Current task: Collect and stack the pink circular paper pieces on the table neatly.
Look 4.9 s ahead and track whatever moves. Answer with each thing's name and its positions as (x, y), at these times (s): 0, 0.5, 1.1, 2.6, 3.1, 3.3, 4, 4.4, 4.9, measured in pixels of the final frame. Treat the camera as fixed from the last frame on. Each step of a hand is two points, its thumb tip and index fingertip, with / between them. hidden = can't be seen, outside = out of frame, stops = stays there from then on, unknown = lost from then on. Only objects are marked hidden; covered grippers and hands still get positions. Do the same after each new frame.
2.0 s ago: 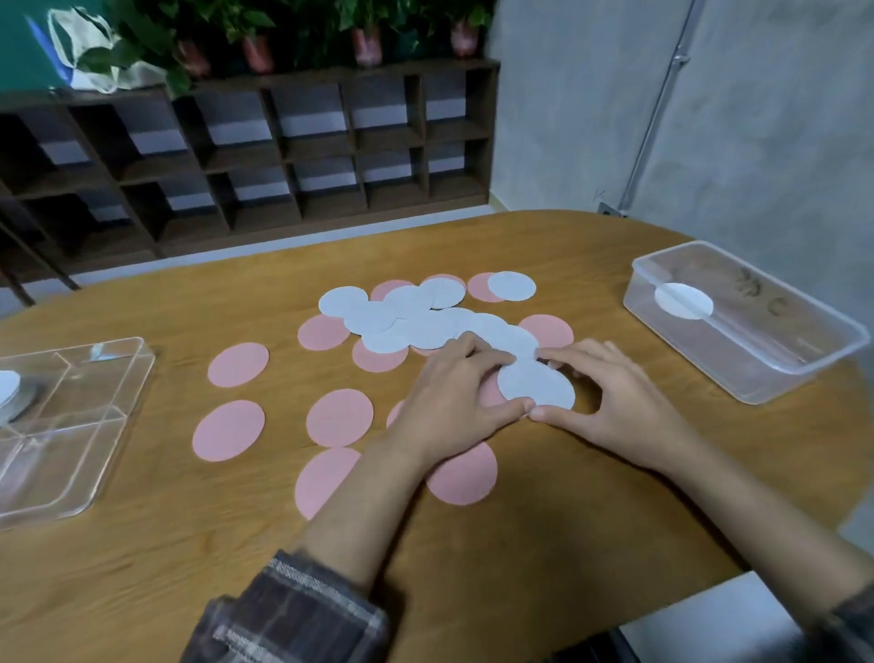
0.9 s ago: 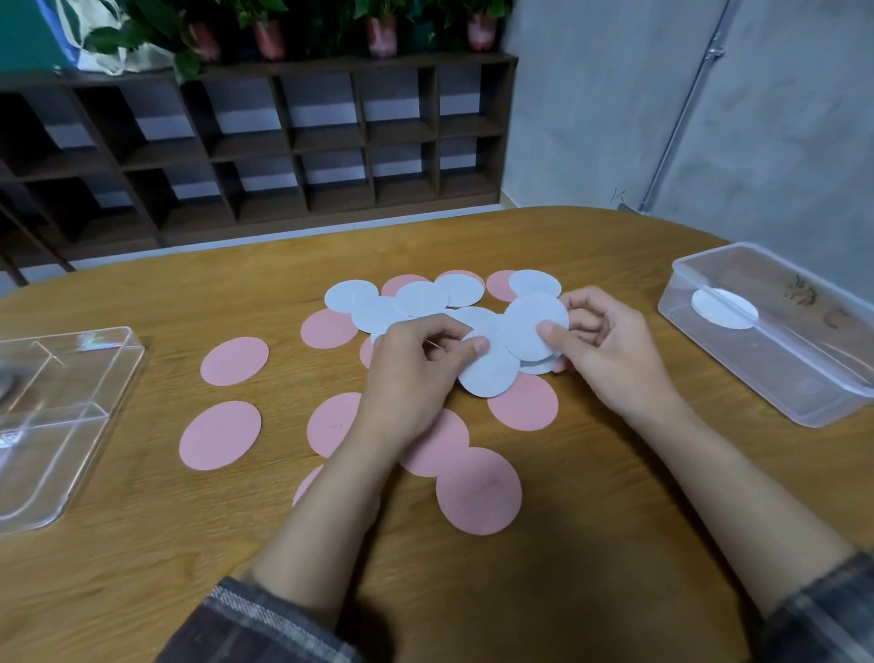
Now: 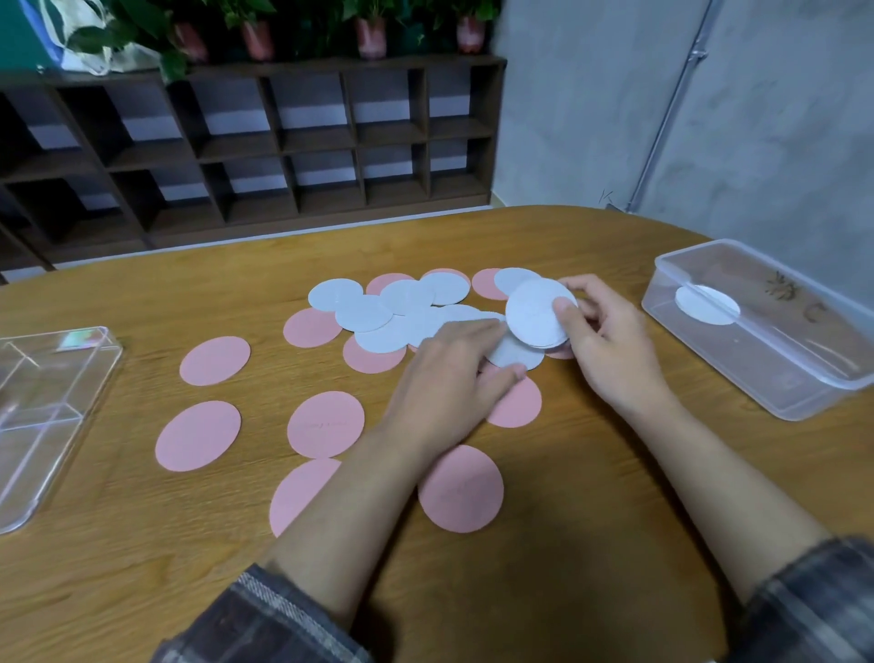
stack of white paper circles: (541, 313) (533, 313) (502, 331) (495, 341) (515, 330) (515, 330) (491, 341) (520, 323) (521, 321)
white paper circle: (515, 351) (497, 362) (495, 338) hidden hidden hidden hidden hidden hidden
white paper circle: (457, 319) (457, 319) hidden hidden (447, 338) (447, 336) (487, 345) hidden hidden
white paper circle: (423, 325) (423, 325) hidden hidden hidden hidden hidden (449, 337) (468, 339)
left hand: (520, 361)/(512, 349) (519, 369)/(489, 358) (469, 321)/(463, 320) (467, 329)/(462, 331) (452, 356)/(433, 335) (444, 342)/(434, 354) (464, 328)/(460, 324) (473, 358)/(454, 316) (447, 329)/(445, 342)
right hand: (561, 301)/(550, 291) (557, 302)/(548, 291) (537, 312)/(507, 301) (512, 330)/(494, 318) (532, 321)/(518, 304) (533, 321)/(519, 303) (513, 327)/(491, 304) (537, 319)/(519, 294) (540, 315)/(524, 289)

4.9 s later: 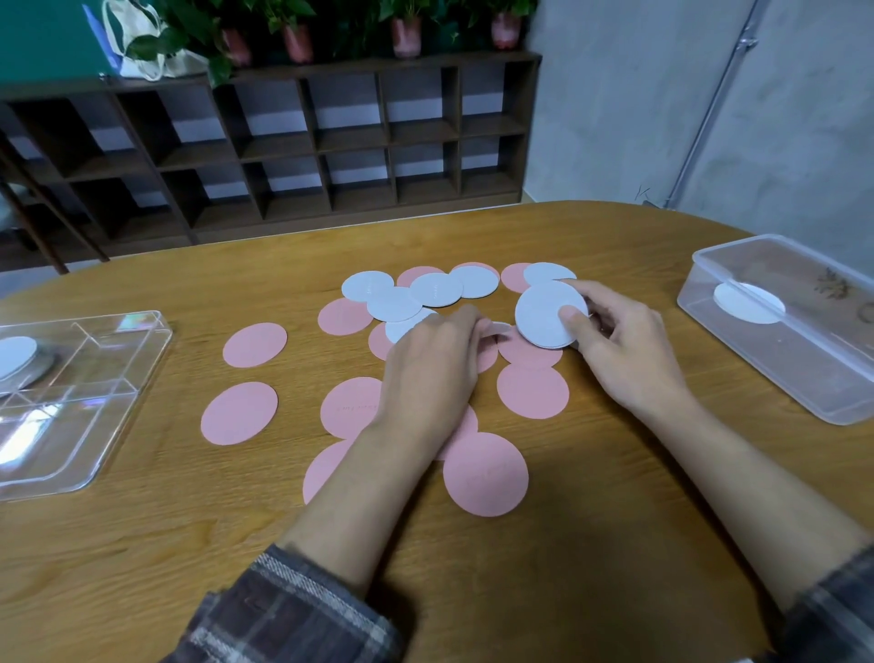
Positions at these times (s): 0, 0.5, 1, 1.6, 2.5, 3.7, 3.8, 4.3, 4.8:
stack of white paper circles: (550, 314) (528, 326) (519, 338) (522, 334) (533, 323) (515, 339) (515, 338) (527, 327) (551, 310)
white paper circle: (497, 329) (515, 331) hidden hidden hidden hidden hidden hidden hidden
white paper circle: (406, 327) (406, 327) (406, 327) (423, 326) (466, 325) hidden hidden hidden hidden
white paper circle: (436, 288) (436, 288) (436, 288) (436, 288) (436, 288) (436, 288) (436, 288) (436, 288) (477, 285)
left hand: (476, 319)/(474, 332) (488, 319)/(488, 303) (498, 318)/(498, 323) (437, 328)/(414, 311) (459, 297)/(458, 297) (498, 327)/(494, 300) (496, 327)/(494, 307) (499, 314)/(490, 291) (486, 298)/(472, 257)
right hand: (570, 308)/(554, 283) (562, 310)/(531, 290) (537, 329)/(524, 293) (540, 327)/(524, 306) (553, 314)/(541, 287) (528, 336)/(524, 282) (528, 335)/(523, 283) (544, 325)/(533, 312) (567, 306)/(561, 290)

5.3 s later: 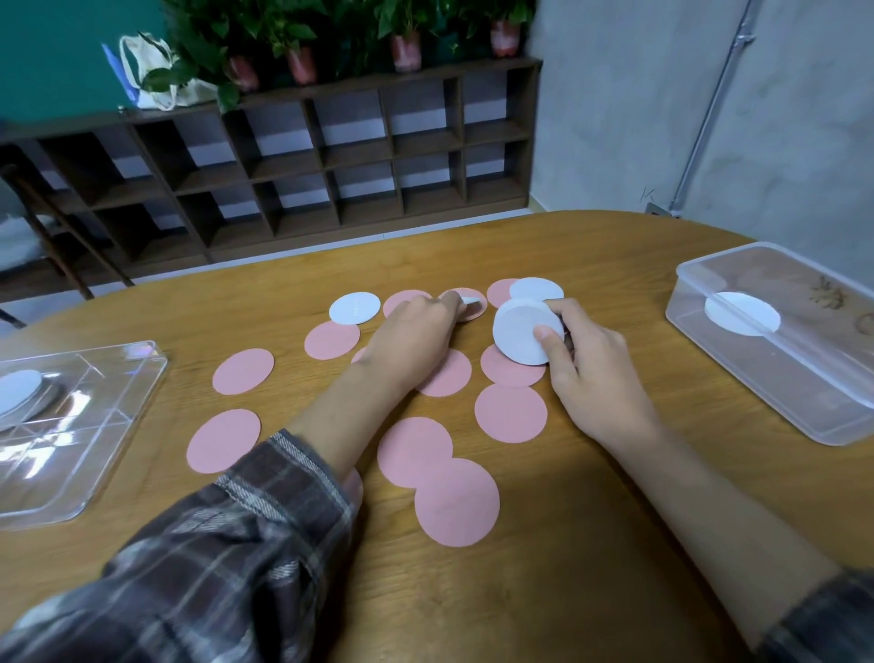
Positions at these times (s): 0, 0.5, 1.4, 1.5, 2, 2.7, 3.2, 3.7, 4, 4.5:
stack of white paper circles: (527, 331) (526, 331) (504, 347) (504, 347) (497, 354) (492, 360) (600, 323) (597, 320) (591, 320) (530, 329)
white paper circle: (446, 334) (439, 368) (455, 403) (461, 396) (466, 366) hidden hidden hidden hidden hidden
white paper circle: (467, 303) (470, 325) hidden hidden hidden hidden hidden hidden hidden hidden
white paper circle: (535, 291) (535, 291) (535, 291) (535, 291) (535, 291) (535, 291) (535, 291) (538, 293) (531, 297) (494, 342)
left hand: (448, 308)/(448, 308) (438, 306)/(443, 319) (463, 347)/(453, 347) (463, 367)/(458, 344) (462, 353)/(450, 339) (471, 349)/(471, 315) (496, 332)/(501, 308) (535, 303)/(515, 297) (517, 296)/(500, 306) (469, 337)/(469, 342)
right hand: (542, 326)/(537, 309) (543, 323)/(535, 289) (519, 343)/(503, 306) (520, 342)/(504, 305) (526, 343)/(486, 314) (502, 359)/(484, 316) (613, 318)/(603, 290) (613, 312)/(614, 282) (606, 315)/(605, 288) (542, 331)/(523, 300)

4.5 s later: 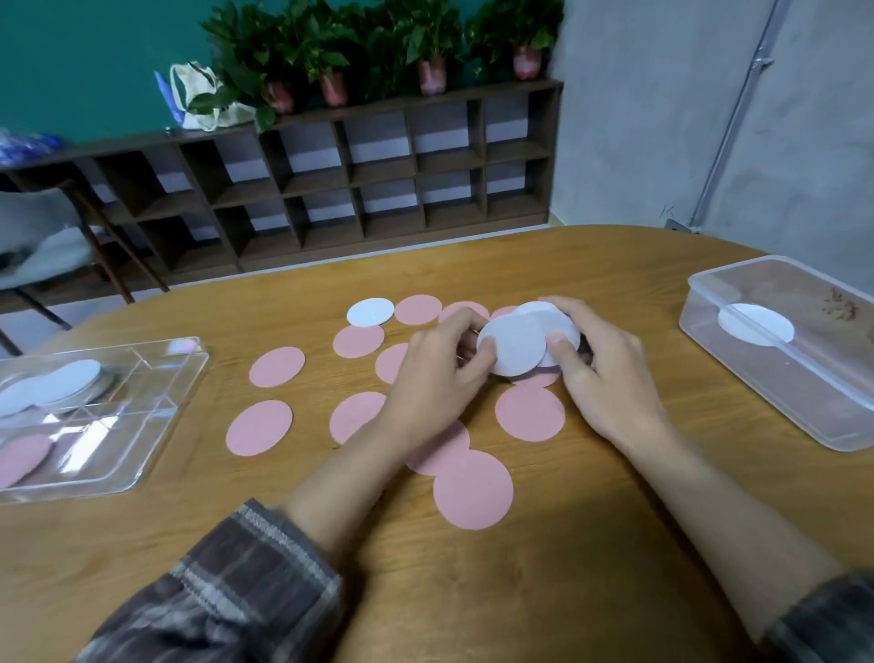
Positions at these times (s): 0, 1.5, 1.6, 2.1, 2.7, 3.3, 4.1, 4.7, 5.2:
stack of white paper circles: (545, 332) (503, 359) (505, 358) (507, 356) (507, 355) (515, 346) (486, 363) (487, 372) (412, 406)
white paper circle: (370, 312) (370, 312) (370, 312) (380, 312) (396, 318) (479, 370) hidden hidden hidden
left hand: (487, 338)/(487, 342) (448, 337)/(453, 345) (413, 322)/(415, 313) (393, 310)/(373, 319) (382, 290)/(389, 303) (461, 360)/(463, 346) (466, 357)/(465, 352) (459, 377)/(457, 352) (384, 419)/(386, 395)
right hand: (556, 334)/(538, 304) (515, 363)/(503, 343) (517, 360)/(505, 340) (519, 359)/(507, 339) (520, 359)/(507, 339) (527, 345)/(516, 301) (501, 365)/(506, 311) (505, 377)/(492, 347) (436, 415)/(423, 387)

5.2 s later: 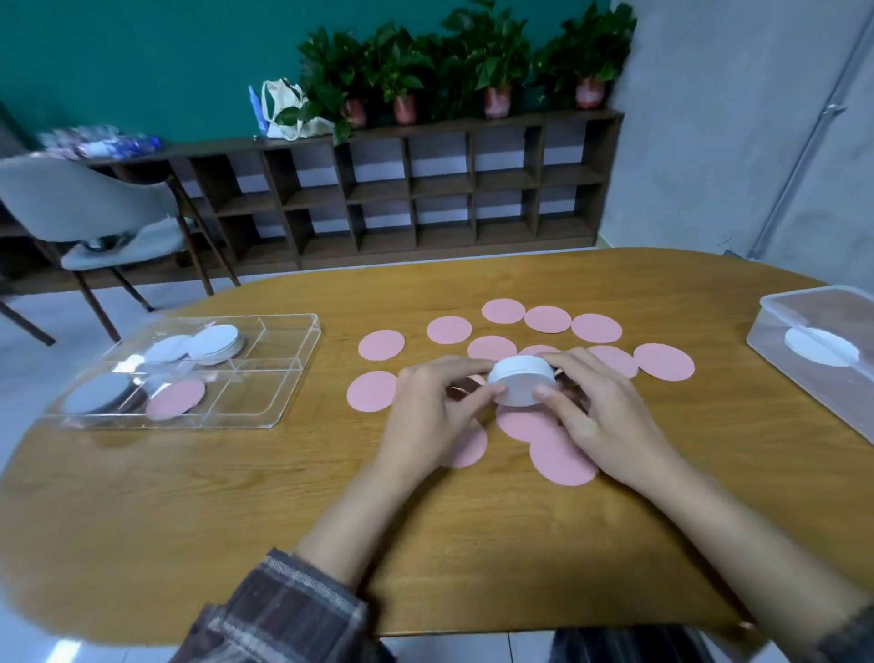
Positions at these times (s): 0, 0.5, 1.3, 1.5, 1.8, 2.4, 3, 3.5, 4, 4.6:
stack of white paper circles: (520, 380) (293, 380) (138, 322) (147, 331) (156, 339) stops
pink paper circle: (373, 391) (373, 391) (373, 391) (373, 391) (373, 391) (373, 391) (373, 391) (373, 391) (399, 386) (462, 352)
left hand: (500, 386)/(501, 369) (271, 386)/(268, 374) (116, 318)/(118, 327) (122, 325)/(126, 335) (136, 331)/(135, 337) (144, 321)/(153, 312) (322, 340)/(328, 316) (382, 396)/(384, 377) (417, 390)/(402, 370) (448, 353)/(436, 350)
right hand: (541, 389)/(531, 366) (315, 377)/(313, 360) (149, 314)/(163, 306) (155, 324)/(172, 316) (165, 325)/(181, 325) (185, 315)/(182, 314) (353, 329)/(343, 318) (461, 359)/(447, 342) (462, 365)/(455, 346) (464, 351)/(458, 348)

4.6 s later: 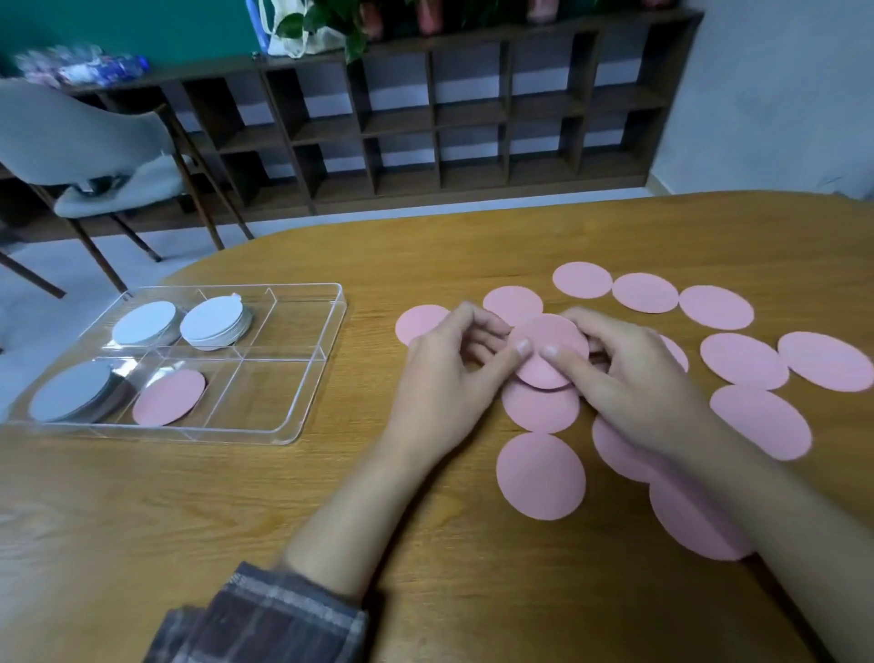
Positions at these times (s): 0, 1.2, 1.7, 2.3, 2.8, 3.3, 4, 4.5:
pink paper circle: (548, 350) (537, 356) (560, 344) (546, 347) (525, 359) (543, 349) (560, 338) (564, 337)
pink paper circle: (541, 402) (539, 361) hidden hidden hidden hidden hidden hidden
pink paper circle: (541, 476) (541, 476) (540, 479) (531, 419) (525, 362) hidden hidden hidden
pink paper circle: (423, 325) (423, 325) (423, 325) (423, 325) (423, 325) (423, 325) (466, 341) (497, 353)
left hand: (525, 350)/(506, 343) (516, 352)/(502, 347) (566, 472)/(555, 412) (534, 394)/(517, 380) (506, 349)/(502, 330) (491, 350)/(467, 311) (473, 337)/(484, 318) (484, 326)/(492, 305)
right hand: (549, 347)/(538, 342) (551, 347)/(526, 334) (572, 333)/(555, 322) (574, 334)/(544, 331) (561, 344)/(516, 339) (565, 341)/(545, 328) (588, 329)/(556, 308) (593, 321)/(559, 301)

